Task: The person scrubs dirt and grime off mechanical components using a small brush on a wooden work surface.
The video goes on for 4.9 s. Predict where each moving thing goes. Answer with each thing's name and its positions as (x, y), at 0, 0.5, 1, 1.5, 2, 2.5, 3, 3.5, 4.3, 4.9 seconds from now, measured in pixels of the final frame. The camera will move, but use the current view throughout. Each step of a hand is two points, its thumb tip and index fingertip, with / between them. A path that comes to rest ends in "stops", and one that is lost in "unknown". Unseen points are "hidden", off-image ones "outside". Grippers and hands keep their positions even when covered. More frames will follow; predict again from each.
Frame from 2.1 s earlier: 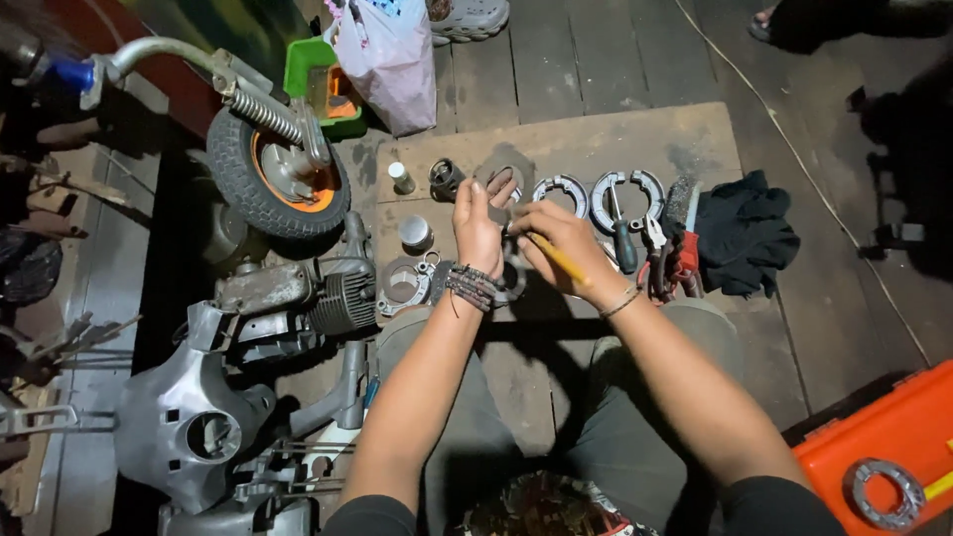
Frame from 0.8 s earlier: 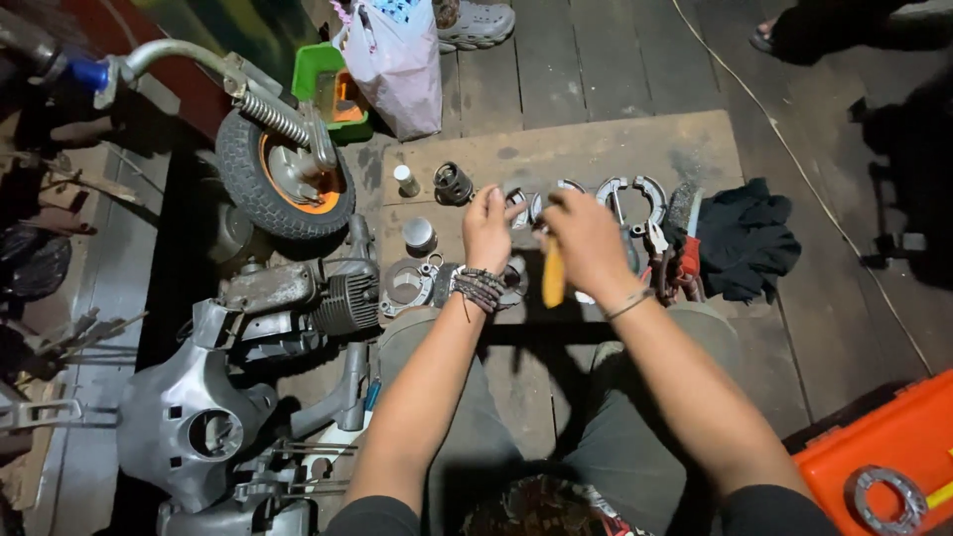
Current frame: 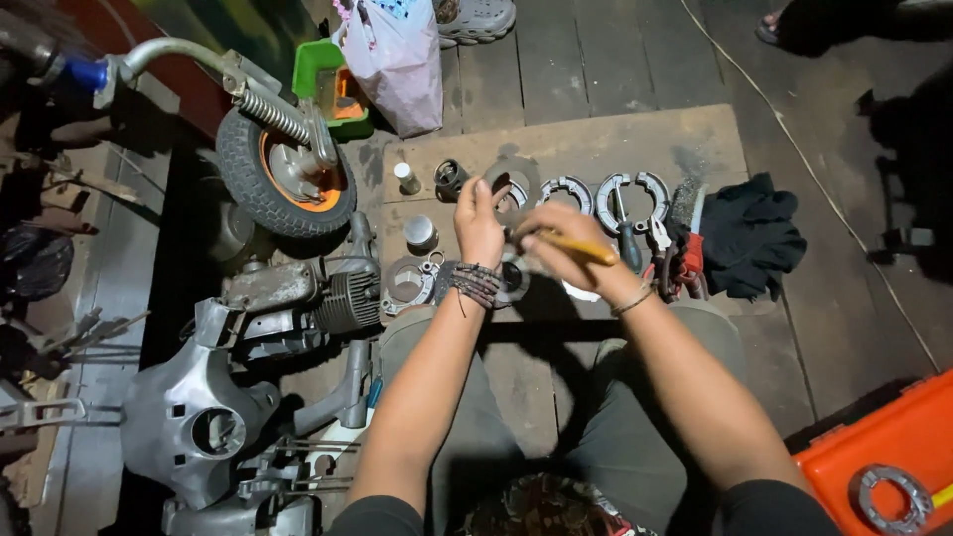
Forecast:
yellow-handled brush: (566, 243) (618, 213) (610, 220) (636, 209) (627, 203) (635, 206) (578, 233) (604, 220) (656, 187) (665, 182)
grey metal clutch plate ring: (508, 191) (521, 197) (543, 219) (530, 206) (516, 206) (506, 199) (522, 199) (501, 195) (521, 207) (561, 191)
left hand: (476, 183)/(479, 171) (496, 184)/(499, 177) (523, 198)/(531, 193) (497, 192)/(511, 185) (484, 189)/(499, 184) (464, 185)/(477, 175) (484, 189)/(484, 180) (465, 186)/(480, 178) (484, 187)/(499, 178) (560, 213)/(581, 193)
right hand: (526, 243)/(521, 237) (566, 200)/(562, 184) (560, 202)/(555, 194) (585, 186)/(582, 179) (576, 193)/(571, 185) (592, 186)/(588, 177) (523, 227)/(520, 211) (546, 223)/(539, 212) (617, 168)/(615, 156) (600, 185)/(598, 191)

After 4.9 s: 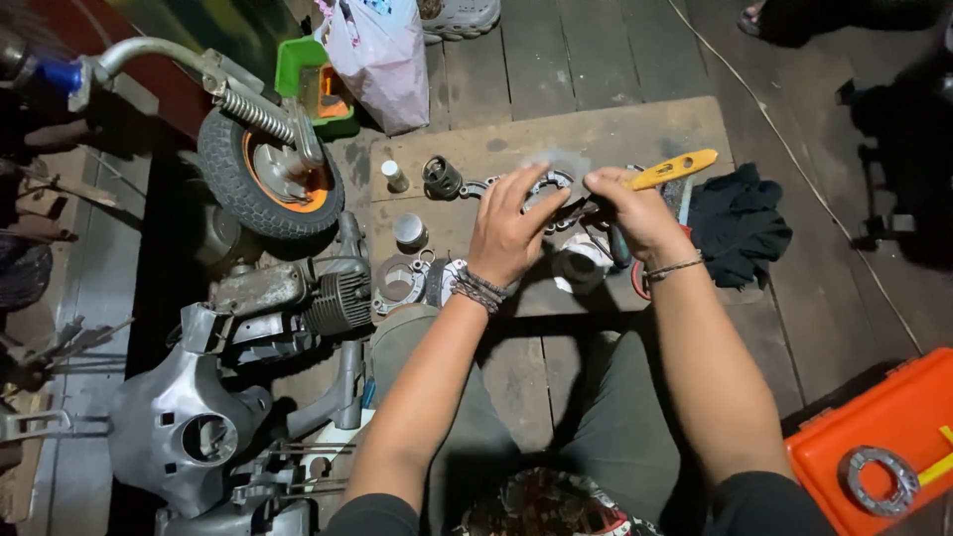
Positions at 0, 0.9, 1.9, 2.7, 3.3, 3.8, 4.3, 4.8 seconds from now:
yellow-handled brush: (655, 176) (649, 188) (659, 174) (644, 195) (603, 203) stops
grey metal clutch plate ring: (552, 186) (542, 189) (527, 211) (512, 209) (527, 235) (518, 224) (522, 225) (507, 215)
left hand: (552, 208)/(572, 188) (566, 224)/(517, 148) (507, 227)/(465, 145) (470, 154)/(523, 175) (491, 178)/(531, 202) (479, 174)/(526, 193) (484, 176)/(532, 192) (504, 174)/(509, 183)
right hand: (591, 180)/(589, 186) (597, 175)/(593, 173) (626, 153)/(616, 159) (592, 164)/(589, 165) (547, 192)/(540, 191) (558, 183)/(555, 177) (549, 196)/(545, 194) (565, 196)/(572, 193)

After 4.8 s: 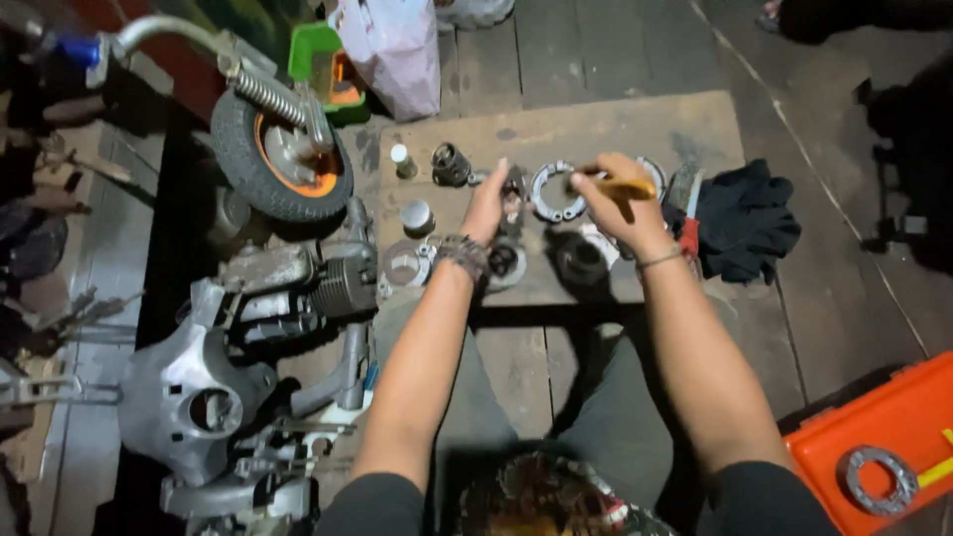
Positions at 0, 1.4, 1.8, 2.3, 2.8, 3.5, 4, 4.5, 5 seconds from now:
yellow-handled brush: (614, 186) (615, 198) (630, 201) (666, 197) (719, 208) (710, 203) (712, 202) (627, 209) (633, 195)
grey metal clutch plate ring: (514, 199) (495, 265) (514, 256) stops
grey metal clutch plate ring: (585, 256) (585, 256) (585, 256) (585, 256) (596, 245) (603, 227) (564, 191) (536, 191) (531, 183)
left hand: (513, 158)/(517, 167) (524, 283)/(529, 252) (561, 249)/(548, 237) (567, 242)/(551, 234) (568, 241)/(552, 227) (589, 229)/(583, 222) (543, 174)/(538, 167) (531, 179)/(532, 181) (517, 173)/(523, 177)
right hand: (574, 180)/(581, 177) (579, 192)/(583, 184) (590, 196)/(596, 189) (619, 187)/(628, 178) (673, 187)/(680, 179) (665, 185)/(673, 178) (674, 149)/(657, 143) (581, 182)/(580, 161) (589, 168)/(585, 152)

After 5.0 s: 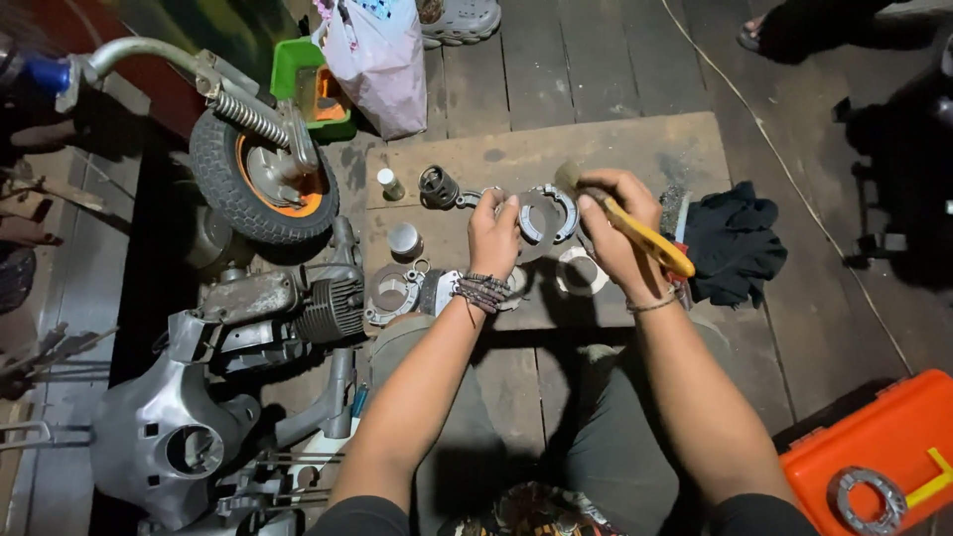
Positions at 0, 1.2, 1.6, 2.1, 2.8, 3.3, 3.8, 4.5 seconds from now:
yellow-handled brush: (628, 225) (605, 229) (602, 227) (606, 226) (595, 244) (582, 242) stops
grey metal clutch plate ring: (533, 222) (534, 237) (525, 239) (529, 234) (528, 233) (528, 236) (523, 249) (521, 233)
left hand: (511, 199)/(517, 203) (525, 211)/(530, 215) (518, 210)/(522, 212) (514, 206)/(520, 212) (521, 184)/(513, 187) (507, 194)/(528, 206) (496, 188)/(526, 199) (483, 178)/(529, 194)
right hand: (584, 198)/(581, 182) (572, 209)/(561, 194) (559, 214)/(544, 204) (570, 205)/(560, 196) (545, 230)/(533, 225) (540, 230)/(530, 227) (554, 216)/(543, 211) (535, 233)/(525, 228)

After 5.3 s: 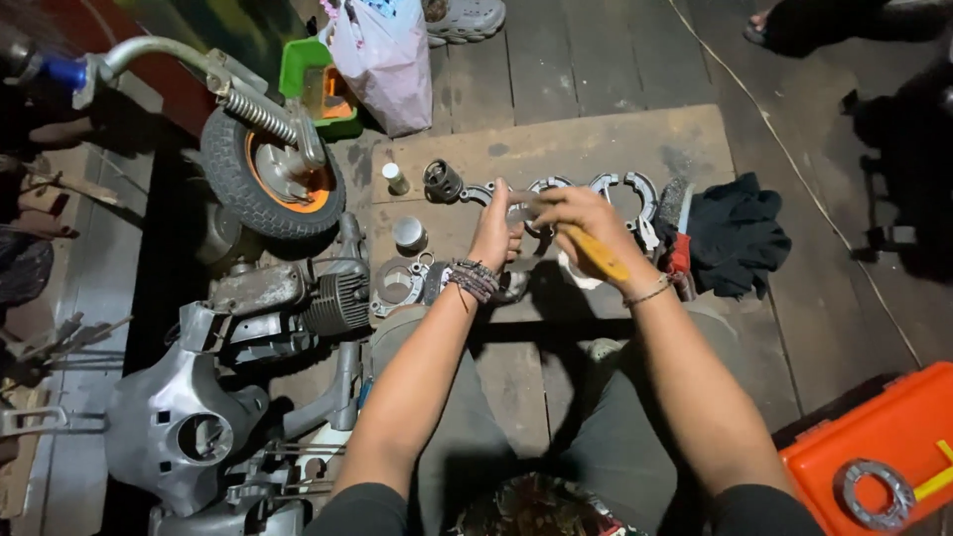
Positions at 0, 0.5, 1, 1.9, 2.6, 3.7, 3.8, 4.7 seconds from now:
left hand: (496, 176)/(533, 194) (495, 178)/(531, 190) (492, 178)/(531, 192) (492, 177)/(531, 205) (471, 171)/(513, 196) (501, 175)/(523, 200) (507, 179)/(526, 202) (507, 186)/(526, 200)
right hand: (556, 230)/(539, 229) (573, 222)/(556, 212) (570, 227)/(551, 218) (560, 244)/(536, 235) (570, 225)/(553, 220) (551, 237)/(537, 235) (554, 225)/(540, 221) (556, 217)/(545, 215)

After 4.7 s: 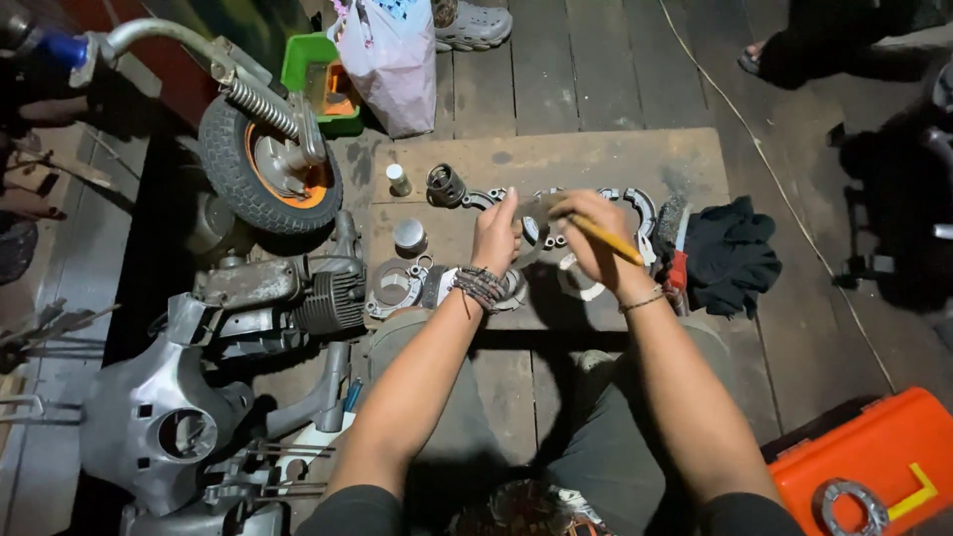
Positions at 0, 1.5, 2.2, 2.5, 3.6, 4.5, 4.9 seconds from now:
yellow-handled brush: (596, 232) (630, 235) (614, 227) (599, 240) (607, 224) (617, 225) (618, 225)
left hand: (513, 189)/(530, 204) (479, 173)/(519, 194) (488, 179)/(519, 192) (499, 187)/(525, 199) (497, 182)/(510, 204) (505, 183)/(512, 210) (500, 183)/(505, 207)
right hand: (561, 222)/(550, 219) (590, 214)/(575, 209) (575, 214)/(563, 209) (562, 231)/(548, 228) (574, 215)/(563, 212) (581, 212)/(570, 210) (585, 210)/(575, 206)

